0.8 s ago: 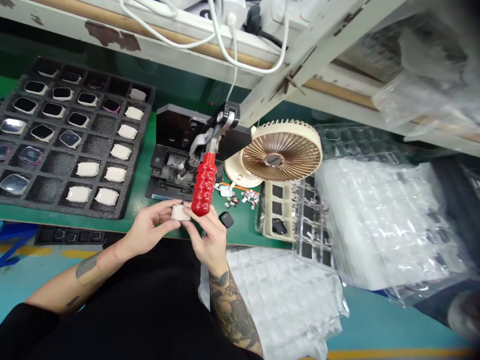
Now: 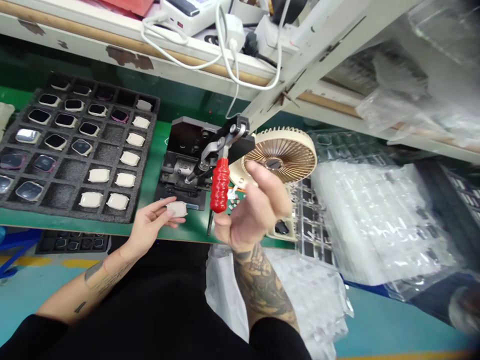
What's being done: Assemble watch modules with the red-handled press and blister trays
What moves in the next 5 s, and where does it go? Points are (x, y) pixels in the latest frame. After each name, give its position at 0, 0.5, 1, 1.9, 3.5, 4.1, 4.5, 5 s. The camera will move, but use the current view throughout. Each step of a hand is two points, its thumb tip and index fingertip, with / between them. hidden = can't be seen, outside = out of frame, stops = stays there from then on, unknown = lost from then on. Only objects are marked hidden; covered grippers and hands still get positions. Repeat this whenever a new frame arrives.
red-handled press lever: (220, 185) (257, 68) stops
black tweezers: (210, 218) (210, 218) (210, 218) hidden (219, 224) (231, 236) (229, 221) (243, 226)
white watch module: (176, 210) (171, 225) (167, 212) (172, 188) hidden hidden hidden hidden
white watch back cover: (176, 209) (171, 224) (167, 211) hidden hidden hidden hidden hidden
white watch module: hidden (175, 182) (182, 189) (157, 201) (109, 155) stops
purple watch module: (119, 116) (119, 116) (119, 116) (119, 116) (140, 188) (190, 218) (189, 217) (207, 217)
left hand: (177, 213)/(176, 199) (172, 233)/(173, 219) (165, 219)/(170, 202) (162, 207)/(166, 199) (144, 196)/(137, 173) (194, 223)/(194, 207) (192, 223)/(192, 205) (206, 214)/(204, 204)
right hand: (207, 199)/(218, 181) (225, 204)/(228, 186) (186, 196)/(177, 184) (180, 213)/(171, 200) (222, 224)/(217, 211) (213, 228)/(211, 221) (211, 217)/(206, 214) (232, 224)/(227, 220)

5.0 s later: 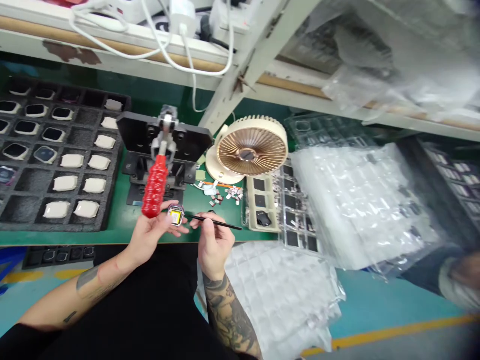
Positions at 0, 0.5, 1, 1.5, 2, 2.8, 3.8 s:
black tweezers: (215, 222) (395, 201) (197, 211) (197, 207) stops
purple watch module: (175, 216) (186, 218) (184, 225) (185, 226) (184, 224) (185, 223) (177, 225)
left hand: (174, 213)/(177, 203) (182, 221)/(181, 205) (179, 227)/(179, 219) (182, 226)/(178, 214) (181, 226)/(178, 216) (186, 228)/(188, 226) (182, 227)/(180, 230)
right hand: (204, 220)/(199, 217) (396, 196)/(390, 189) (199, 218)/(195, 210) (304, 225)/(306, 227) (300, 223)/(297, 222) (194, 223)/(190, 222) (180, 236)/(175, 220)

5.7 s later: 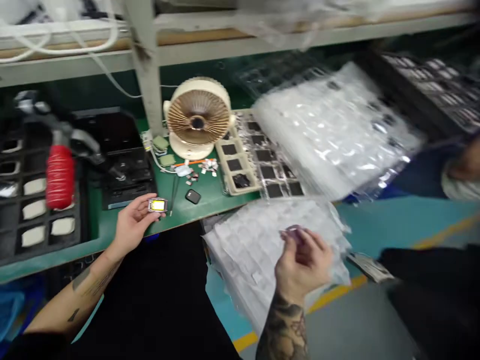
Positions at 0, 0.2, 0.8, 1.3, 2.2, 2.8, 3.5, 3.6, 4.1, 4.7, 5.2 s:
red-handled press lever: (61, 177) (61, 177) (61, 177) (61, 177) (61, 177) (61, 177) (61, 177) (61, 177) outside (62, 182) (62, 182)
black tweezers: (173, 195) (173, 195) (173, 195) (173, 195) (173, 195) (173, 195) (173, 195) (173, 195) (173, 195) (173, 195) (189, 201)
white watch module: hidden hidden hidden hidden hidden (146, 199) (74, 202) (50, 191) (40, 164) stops
purple watch module: (157, 205) (143, 209) (117, 210) (118, 208) (104, 220) (125, 190) (98, 192) (98, 192) (98, 192) hidden hidden
purple watch back cover: hidden (170, 207) (117, 208) (117, 207) (105, 219) hidden hidden hidden hidden hidden hidden
white watch module: (8, 191) (8, 191) (8, 191) (8, 191) (8, 191) (8, 191) (8, 191) (8, 191) outside outside (138, 207)
left hand: (160, 213)/(155, 196) (146, 217)/(144, 200) (111, 212)/(117, 200) (117, 213)/(123, 204) (110, 226)/(107, 211) (121, 197)/(127, 188) (68, 204)/(70, 194) (48, 195)/(48, 183) (11, 171)/(25, 158) outside (136, 205)/(140, 195)

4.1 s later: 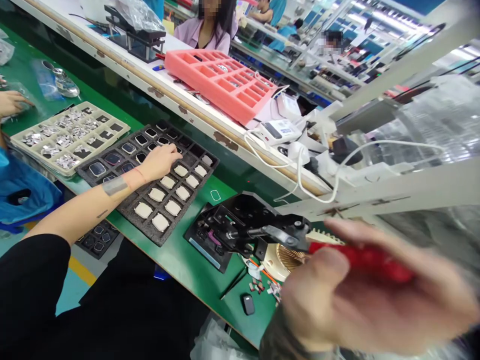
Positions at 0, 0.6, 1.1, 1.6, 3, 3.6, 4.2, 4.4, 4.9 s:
red-handled press lever: (364, 262) (269, 262) stops
black tweezers: (234, 282) (234, 282) (266, 322) (242, 307) outside (250, 306) (222, 274) stops
white watch module: (159, 166) (163, 163) (213, 268) (209, 272) (207, 260) (203, 266) (207, 269) stops
left hand: (171, 162)/(180, 160) (166, 170)/(163, 161) (222, 271)/(219, 258) (214, 274)/(215, 261) (217, 266)/(211, 252) (211, 274)/(205, 266) (212, 277)/(209, 269) stops
right hand: (307, 232)/(355, 222) (255, 294)/(246, 276) (266, 321)/(269, 314) (233, 292)/(237, 289) outside (271, 318)/(268, 304) (350, 343)/(341, 325) (357, 324)/(342, 307) (352, 313)/(342, 303)

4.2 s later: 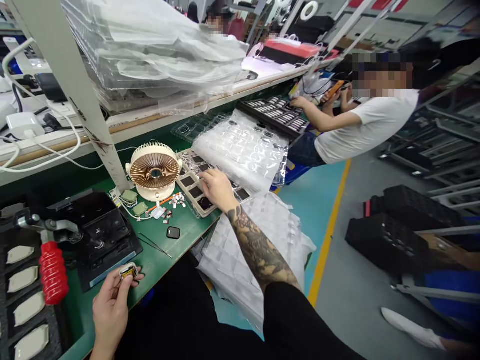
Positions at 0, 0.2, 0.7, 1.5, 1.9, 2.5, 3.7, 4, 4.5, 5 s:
white watch module: (128, 271) (129, 271) (128, 271) (123, 267) (117, 273) (123, 272) (151, 261) (143, 261) (118, 266) (105, 276)
white watch back cover: hidden hidden hidden hidden hidden hidden (254, 281) (255, 261) (144, 257) (121, 264)
left hand: (131, 273)/(130, 268) (131, 273)/(131, 268) (130, 275)/(130, 269) (128, 267)/(132, 259) (124, 269)/(129, 262) (132, 270)/(135, 274) (159, 261)/(150, 251) (148, 260)/(138, 247) (121, 268)/(118, 254) (114, 279)/(112, 259)
right hand: (202, 180)/(196, 177) (200, 166)/(193, 166) (196, 163)/(192, 164) (141, 238)/(136, 240) (141, 241)/(138, 241) (134, 273)/(123, 266) (260, 291)/(255, 278) (253, 263)/(252, 261) (149, 256)/(141, 252) (126, 270)/(121, 259)

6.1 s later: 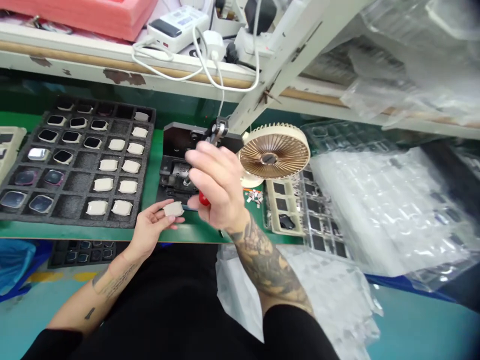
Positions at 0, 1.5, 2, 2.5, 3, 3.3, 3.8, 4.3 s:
red-handled press lever: (205, 192) (297, 75) (270, 109) (241, 144) (211, 182) stops
black tweezers: (214, 214) (214, 214) (214, 214) (214, 214) (214, 214) (213, 211) (238, 225) (238, 224)
purple watch module: hidden (203, 215) (63, 205) (66, 206) stops
white watch module: (173, 209) hidden (170, 192) hidden hidden hidden hidden hidden
white watch module: (92, 142) (92, 142) (92, 142) (92, 142) (95, 144) (97, 146) (97, 151) (192, 215)
left hand: (177, 216)/(173, 200) (186, 213)/(194, 198) (67, 206)/(67, 196) (80, 187)/(88, 178) (115, 147)/(123, 142) (93, 150)/(103, 147) (103, 159)/(105, 148) (198, 218)/(197, 204)
right hand: (195, 210)/(194, 180) (208, 221)/(201, 205) unknown

